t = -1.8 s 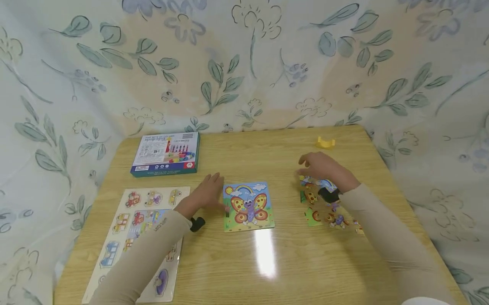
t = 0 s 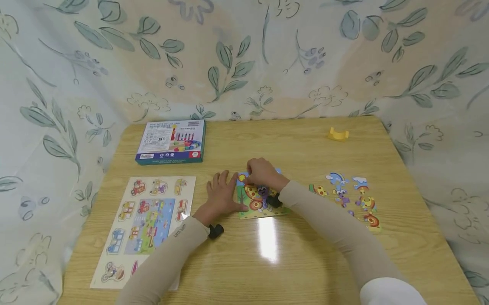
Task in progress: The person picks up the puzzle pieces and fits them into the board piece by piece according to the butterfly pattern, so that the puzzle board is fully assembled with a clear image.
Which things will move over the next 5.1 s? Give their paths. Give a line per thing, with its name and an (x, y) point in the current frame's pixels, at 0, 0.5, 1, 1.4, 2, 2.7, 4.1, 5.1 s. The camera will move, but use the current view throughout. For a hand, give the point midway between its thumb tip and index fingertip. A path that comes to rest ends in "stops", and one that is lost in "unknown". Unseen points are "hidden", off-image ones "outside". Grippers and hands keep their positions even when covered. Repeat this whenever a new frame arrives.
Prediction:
rainbow puzzle piece: (335, 178) (335, 178) (335, 178) (332, 174) (264, 175) stops
tree and wing puzzle piece: (318, 190) (318, 190) (318, 190) (318, 190) hidden hidden (316, 189) (268, 183)
right hand: (248, 179) (261, 174) (334, 174) (338, 176) (267, 173) (265, 171) (320, 190) (272, 178)

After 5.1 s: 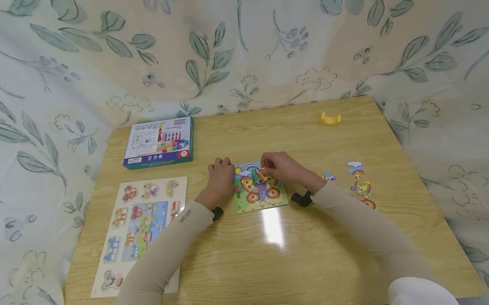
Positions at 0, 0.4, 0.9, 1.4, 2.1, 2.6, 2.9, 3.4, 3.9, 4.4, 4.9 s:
tree and wing puzzle piece: (260, 176) (242, 184) stops
butterfly face puzzle piece: (329, 177) (329, 177) (329, 177) (329, 177) (329, 180) (289, 173) (262, 181) stops
cloud corner puzzle piece: (355, 169) (355, 169) (355, 169) (355, 169) (355, 169) (355, 169) (355, 169) (355, 169) (353, 167) (333, 160) (269, 168)
right hand: (263, 171) (246, 180) (248, 180) (250, 182) (332, 181) (290, 171) (262, 178) (262, 179) (353, 162) (335, 158) (269, 164)

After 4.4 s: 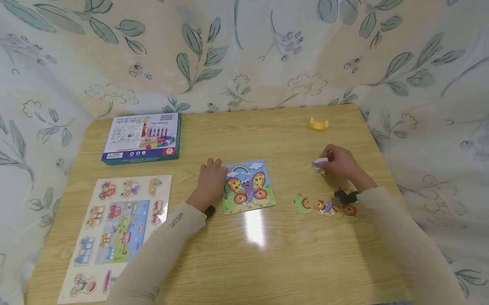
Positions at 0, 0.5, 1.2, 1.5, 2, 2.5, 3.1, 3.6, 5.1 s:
cloud corner puzzle piece: (320, 164) (257, 170) stops
grass and wing corner puzzle piece: (303, 204) (303, 204) (303, 204) (303, 204) (299, 203) (243, 197) (232, 203) stops
right hand: (321, 162) (257, 166) (269, 168) (304, 189) (303, 204) (254, 195) (239, 199) (238, 199) (343, 188)

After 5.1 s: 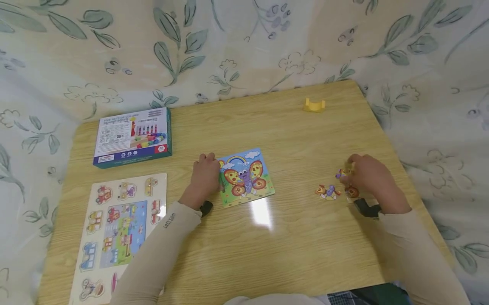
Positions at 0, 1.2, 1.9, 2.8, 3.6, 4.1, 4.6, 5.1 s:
yellow spotted wing puzzle piece: (345, 172) (257, 170) stops
butterfly body puzzle piece: (328, 191) (328, 191) hidden (304, 185) (245, 182) (246, 184) (249, 188) (249, 188)
right hand: (344, 170) (261, 163) (282, 166) (303, 186) (243, 184) (240, 182) (295, 167) (350, 189)

